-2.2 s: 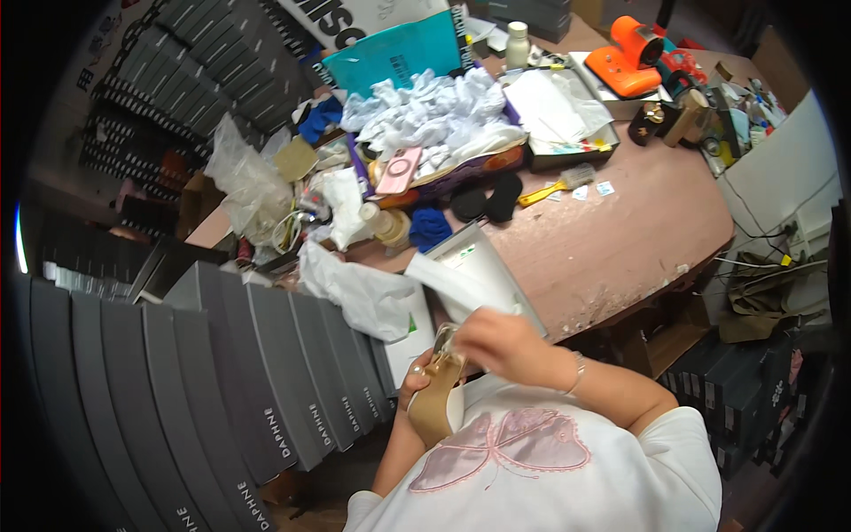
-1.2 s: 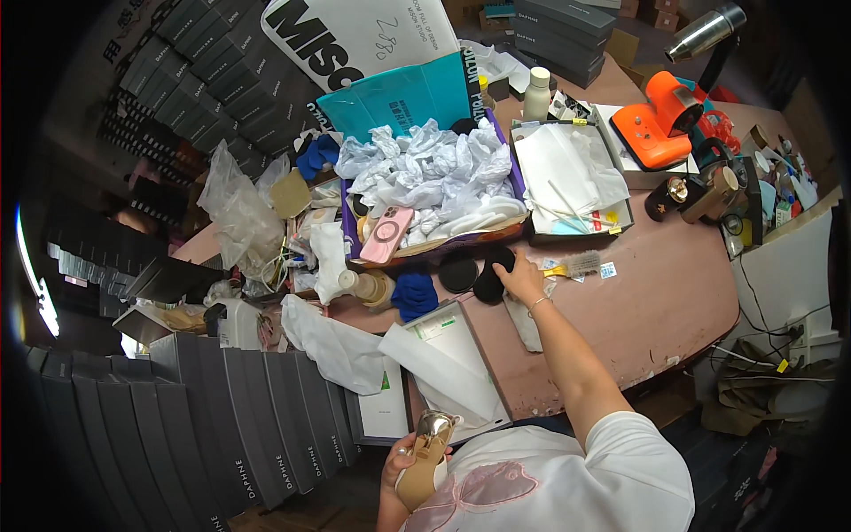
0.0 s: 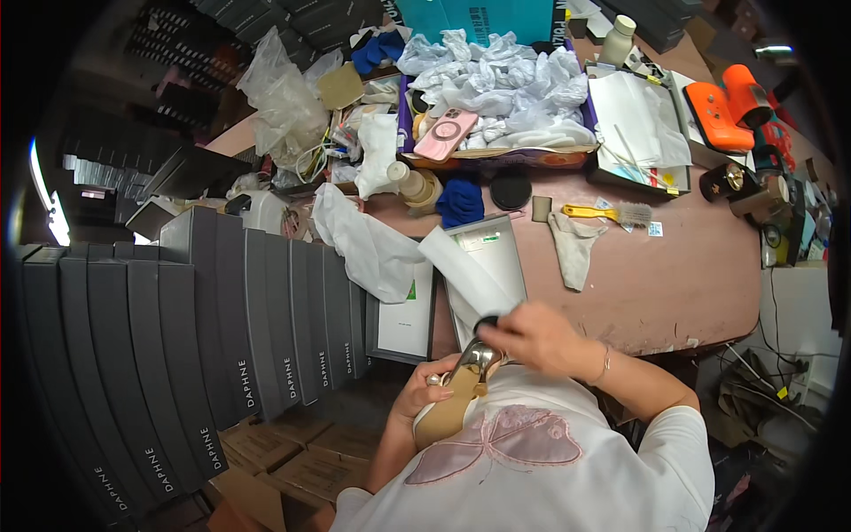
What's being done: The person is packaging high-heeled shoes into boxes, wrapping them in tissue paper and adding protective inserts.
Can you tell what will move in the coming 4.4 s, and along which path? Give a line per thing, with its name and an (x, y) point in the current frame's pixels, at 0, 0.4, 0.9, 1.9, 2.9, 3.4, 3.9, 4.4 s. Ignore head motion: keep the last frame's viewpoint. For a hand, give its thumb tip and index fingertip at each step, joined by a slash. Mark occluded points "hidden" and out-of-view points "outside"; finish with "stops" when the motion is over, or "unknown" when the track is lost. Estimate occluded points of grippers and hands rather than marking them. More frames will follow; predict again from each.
white slingback high-heeled shoe: (452, 396) (424, 397) (386, 305) stops
white slingback high-heeled shoe: hidden hidden (475, 286) (483, 320) (494, 352) (575, 241) (483, 329) (474, 332)
black oblong sponge: (487, 327) (547, 260) (547, 281) stops
white translucent shoe bag: (465, 309) (465, 309) (473, 291) (477, 317) (483, 366) (484, 295) (474, 280) (474, 280)
crumpled paper stuffing wad: hidden hidden hidden hidden hidden (586, 246) (476, 321) (476, 335)
left hand: (439, 396)/(473, 365) (417, 396)/(439, 360) (446, 334)/(427, 297) (463, 341)/(467, 320) (415, 298)/(441, 302) (501, 328)/(492, 317) (485, 334)/(497, 316) (447, 329)/(480, 325)
right hand: (517, 336)/(490, 314) (548, 281)/(543, 263) (481, 317)/(491, 293) (503, 309)/(498, 285) (558, 349)/(565, 326) (617, 257)/(619, 258) (498, 330)/(493, 307) (501, 332)/(498, 323)

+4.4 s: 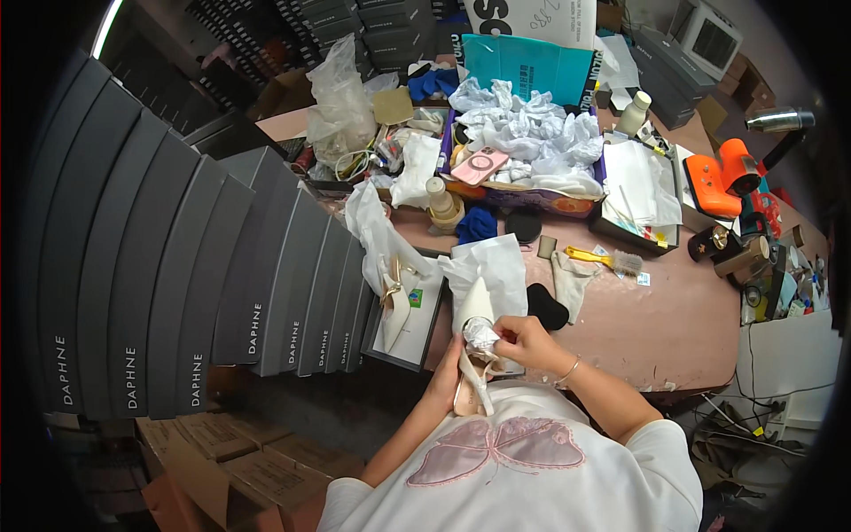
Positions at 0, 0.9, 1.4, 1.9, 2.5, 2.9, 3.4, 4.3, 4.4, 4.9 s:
white slingback high-heeled shoe: (475, 339) (473, 320) (473, 322) (468, 322) (473, 321) (471, 338) (485, 329) (484, 329) (487, 330) (481, 314)
crumpled paper stuffing wad: (481, 335) (502, 330) (520, 161) stops
white toe insert: hidden hidden hidden hidden hidden hidden hidden (510, 176) (511, 178) (518, 237)
left hand: (452, 332)/(481, 335) (489, 338)/(485, 318) (463, 345)/(460, 335) (467, 325)/(477, 319) (446, 320)/(480, 311) (446, 284)/(471, 287) (468, 284)/(487, 283) (475, 334)/(491, 333) (475, 333)/(491, 332) (475, 322)/(490, 315)
right hand: (502, 339)/(500, 331) (508, 314)/(505, 313) (472, 361)/(478, 340) (475, 367)/(469, 354) (454, 318)/(463, 314) (442, 329)/(463, 337) (460, 350)/(480, 330) (511, 187)/(509, 180) (511, 185)/(511, 177) (520, 230)/(518, 232)

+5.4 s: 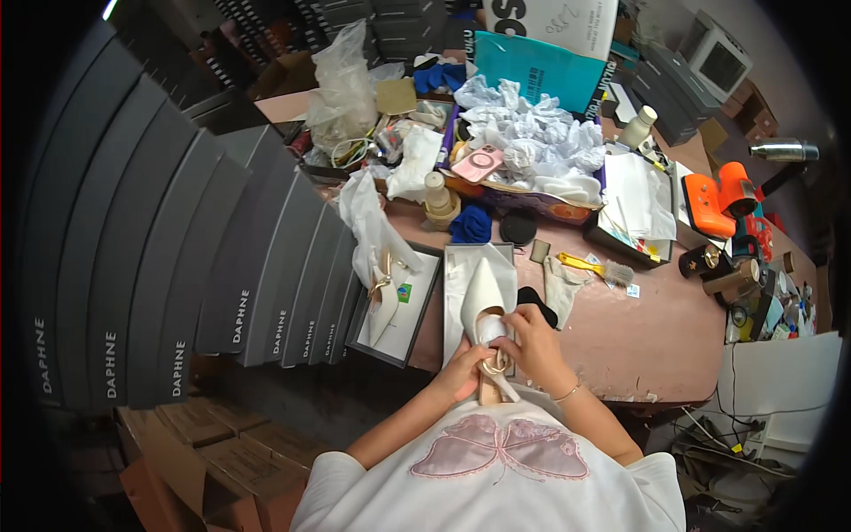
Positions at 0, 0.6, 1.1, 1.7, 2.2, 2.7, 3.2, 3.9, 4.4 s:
white slingback high-heeled shoe: (488, 326) (478, 322) (452, 313) (466, 322) (465, 328) (467, 345) (454, 330) (478, 310) (479, 313)
off-white wiping cloth: (562, 286) (562, 286) (562, 286) (562, 286) (562, 286) (562, 286) (556, 286) (567, 329) (498, 366)
left hand: (488, 350)/(491, 323) (466, 328)/(494, 320) (441, 302)/(473, 306) (455, 327)/(505, 329) (460, 328)/(503, 332) (407, 323)/(474, 337) (438, 326)/(464, 339) (458, 316)/(495, 330) (470, 321)/(493, 332)
right hand: (498, 342)/(507, 320) (506, 336)/(525, 280) (484, 383)/(491, 334) (471, 397)/(473, 378) (470, 400)/(472, 383) (478, 399)/(480, 387) (552, 281)/(561, 272) (571, 325)/(571, 315) (502, 381)/(498, 366)

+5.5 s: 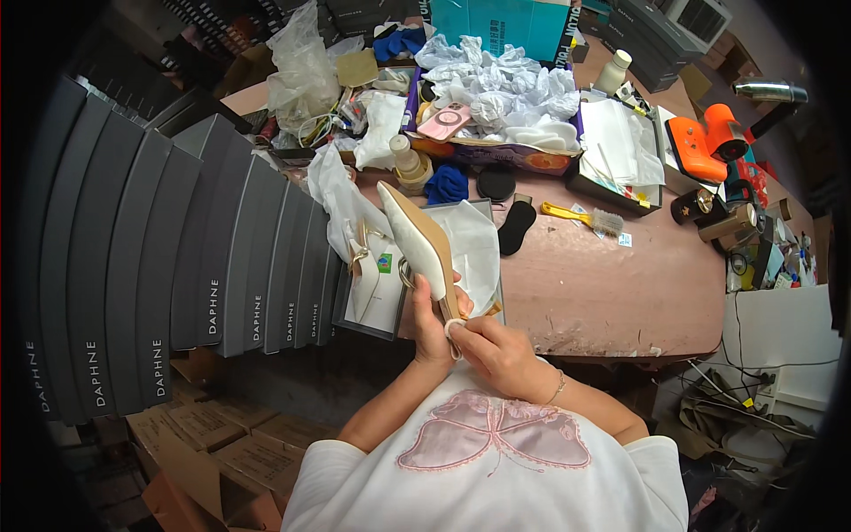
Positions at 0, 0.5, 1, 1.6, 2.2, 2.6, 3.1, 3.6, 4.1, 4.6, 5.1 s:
white slingback high-heeled shoe: (362, 270) (362, 270) (362, 270) (362, 270) (362, 270) (364, 262) (379, 303) (374, 292) (415, 321) (407, 271) (461, 296)
white slingback high-heeled shoe: (425, 259) (413, 267) (423, 266) (439, 273) (450, 269) (476, 260) (455, 301) (458, 297) (461, 350) (511, 294) (517, 303)
off-white wiping cloth: (453, 330) (470, 357) (483, 340) (425, 361) (561, 253) stops
left hand: (411, 275)/(453, 279) (395, 274)/(439, 276) (397, 255)/(436, 254) (405, 286)/(452, 262) (426, 276)/(456, 261) (378, 284)/(349, 268) (370, 320)/(373, 299) (390, 344)/(386, 307) (424, 376)/(435, 333) (411, 324)/(421, 284) (448, 347)/(468, 314)
right hand: (466, 349)/(454, 332) (474, 362)/(465, 350) (485, 349)/(484, 342) (450, 378)/(430, 365) (504, 302)/(518, 255) (491, 305)/(499, 286) (480, 309)/(455, 297) (467, 296)/(461, 284) (478, 376)/(447, 356) (530, 280)/(511, 253) (535, 279)/(504, 259)

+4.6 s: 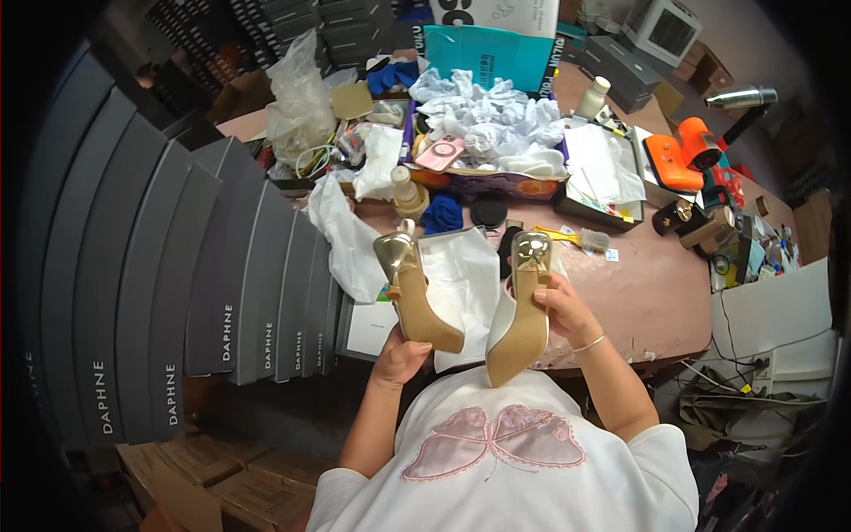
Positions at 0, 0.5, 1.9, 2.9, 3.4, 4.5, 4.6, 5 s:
white slingback high-heeled shoe: (416, 295) (471, 316) (473, 321) (466, 293) (470, 327) (470, 337) (470, 346) (469, 384)
white slingback high-heeled shoe: (520, 309) (522, 318) (528, 317) (565, 281) stops
white translucent shoe bag: (346, 242) (346, 242) (346, 242) (346, 242) (346, 242) (403, 300) (409, 305) (422, 302)
left hand: (423, 346)/(430, 308) (460, 366)/(476, 333) (466, 361)/(471, 332) (471, 303)/(453, 285) (479, 350)/(499, 322) (445, 384)/(440, 377) (427, 376)/(412, 358) (419, 328)/(415, 321)
right hand: (535, 295)/(515, 272) (539, 294)/(507, 279) (537, 329)/(523, 295) (561, 312)/(550, 292) (517, 337)/(495, 287) (475, 354)/(466, 344) (476, 365)/(468, 355) (486, 398)/(474, 383)

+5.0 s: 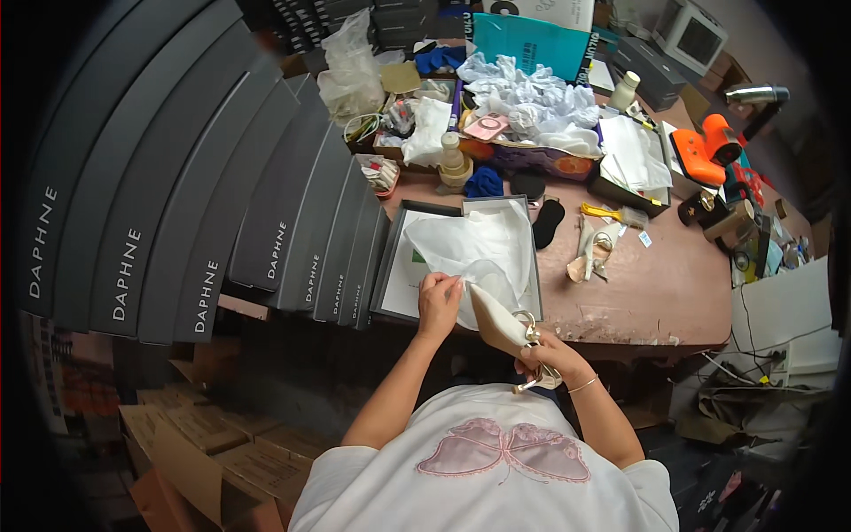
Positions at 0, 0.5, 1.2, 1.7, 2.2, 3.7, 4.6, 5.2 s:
white slingback high-heeled shoe: (509, 335) (538, 322) (600, 256) (485, 210) (600, 299) (494, 262) hidden hidden
white translucent shoe bag: (463, 259) (485, 282) (607, 304) (502, 251) (597, 304) (496, 262) (502, 324) (502, 324)
white translucent shoe bag: (505, 233) (505, 233) (505, 233) (502, 248) (500, 262) (427, 216) (450, 245) (447, 246)
white foam divider sheet: hidden hidden hidden hidden hidden (526, 234) (506, 259) (501, 247)
left hand: (459, 285)/(455, 277) (492, 285)/(494, 275) (616, 403)/(633, 394) (473, 250)/(479, 245) (503, 230)/(493, 223) (455, 271)/(451, 266) (478, 321)/(485, 313) (475, 321)/(483, 315)
right hand: (524, 353)/(511, 340) (554, 314)/(530, 313) (617, 282)/(591, 271) (543, 276)/(509, 270) (601, 314)/(599, 296) (521, 264)/(525, 261) (506, 301)/(506, 300) (517, 294)/(513, 287)

